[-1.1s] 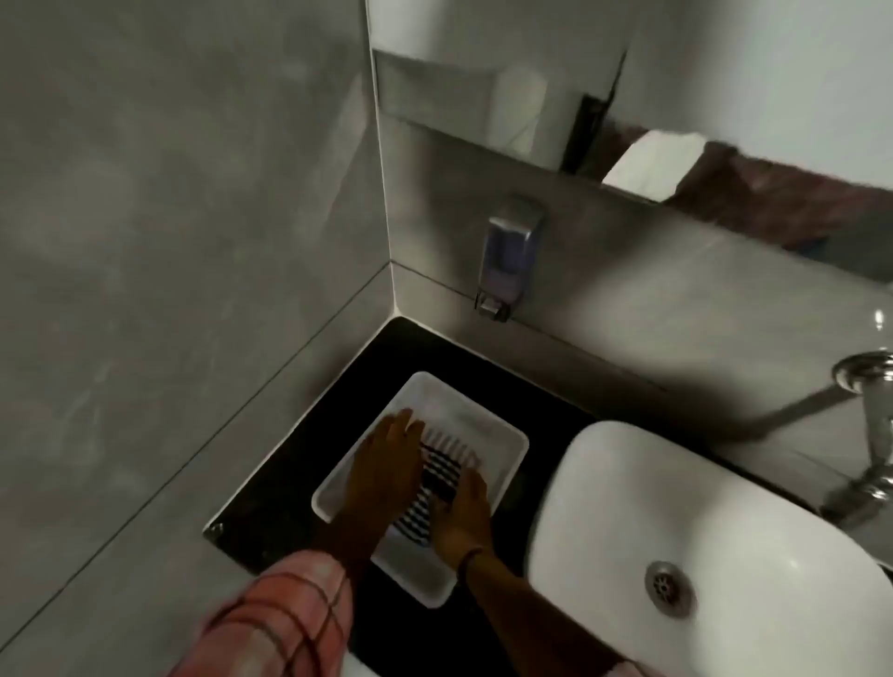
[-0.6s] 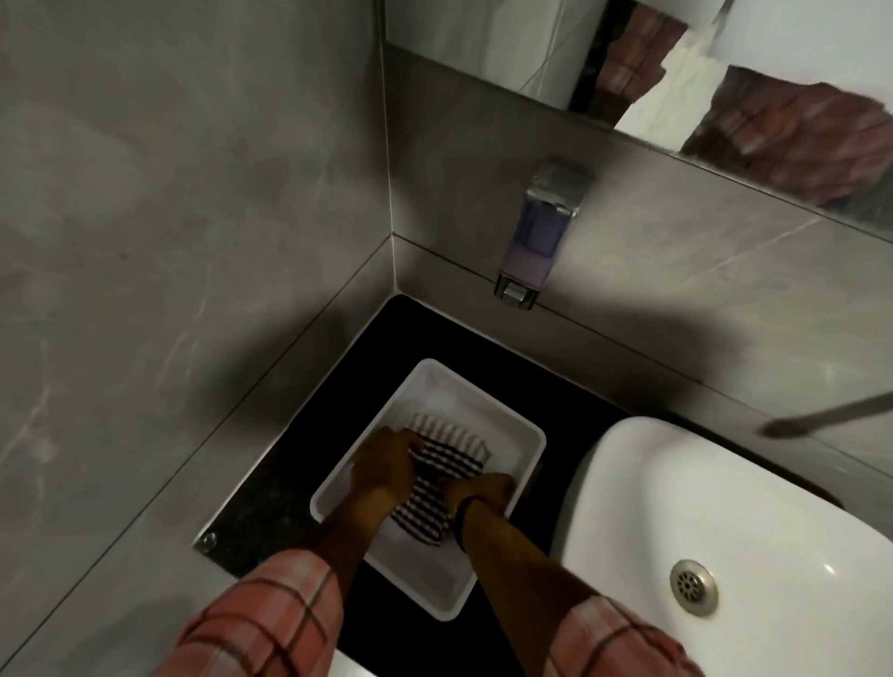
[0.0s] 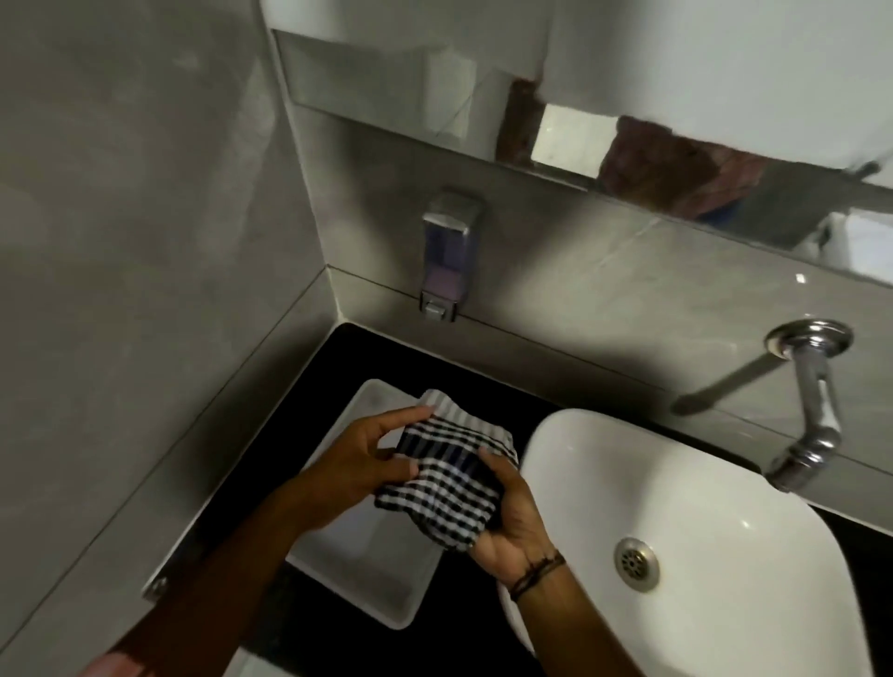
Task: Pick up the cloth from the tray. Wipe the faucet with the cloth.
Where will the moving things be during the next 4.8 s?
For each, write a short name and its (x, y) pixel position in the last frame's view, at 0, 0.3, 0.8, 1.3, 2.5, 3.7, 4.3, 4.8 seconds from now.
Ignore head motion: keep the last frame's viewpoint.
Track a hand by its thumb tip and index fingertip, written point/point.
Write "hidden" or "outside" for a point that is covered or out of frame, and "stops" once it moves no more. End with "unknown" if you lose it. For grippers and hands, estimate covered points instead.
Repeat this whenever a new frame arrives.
black and white checkered cloth: (449, 470) (617, 523) outside (827, 341) (789, 365) (759, 380) (789, 400) (780, 364)
left hand: (421, 467)/(433, 413) (562, 491)/(549, 423) (577, 510)/(529, 439) (577, 509)/(528, 438) (582, 506)/(529, 438) (588, 501)/(531, 459) (586, 499)/(526, 452) (589, 505)/(529, 437)
right hand: (459, 458)/(419, 463) (637, 501)/(588, 490) outside (783, 369)/(811, 342) (741, 399)/(781, 333) (814, 340)/(741, 341) (860, 357)/(763, 371) (782, 373)/(798, 378)

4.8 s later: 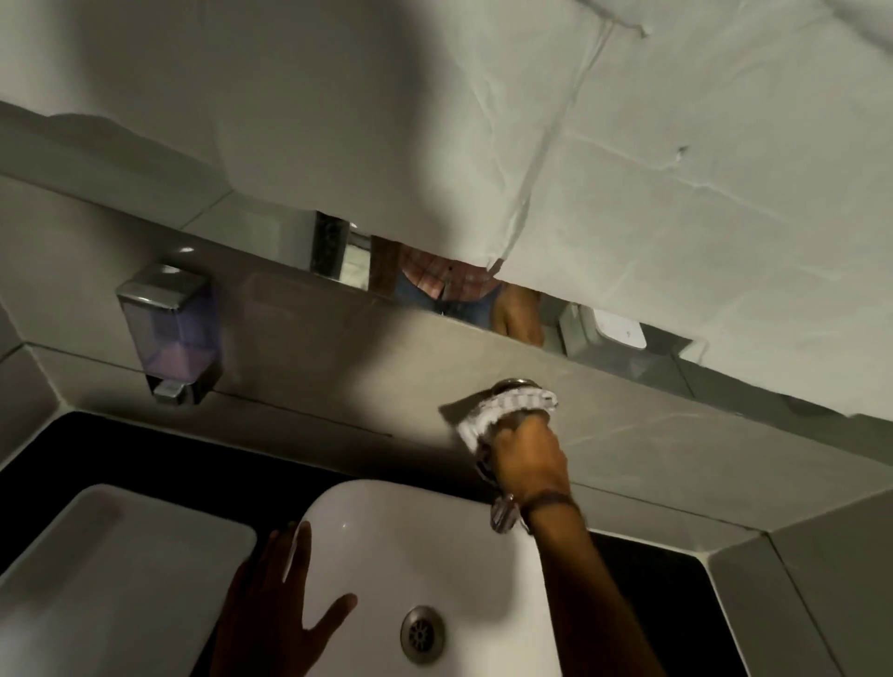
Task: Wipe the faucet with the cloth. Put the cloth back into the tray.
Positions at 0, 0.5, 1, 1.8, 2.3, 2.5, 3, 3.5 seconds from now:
black and white checkered cloth: (502, 417) (503, 420) (502, 415) (501, 434) (491, 506) (449, 617) outside (102, 674)
left hand: (351, 591)/(301, 523) (353, 596)/(306, 530) (352, 589)/(302, 520) (352, 595)/(305, 525) (339, 591)/(302, 530) (344, 604)/(334, 569) outside/(283, 668) outside/(87, 590)
right hand: (501, 426)/(518, 427) (474, 427)/(501, 438) (494, 418)/(510, 425) (521, 420)/(524, 431) (500, 518)/(508, 492) (483, 575)/(437, 566) (429, 645)/(322, 649) (142, 667)/(183, 588)

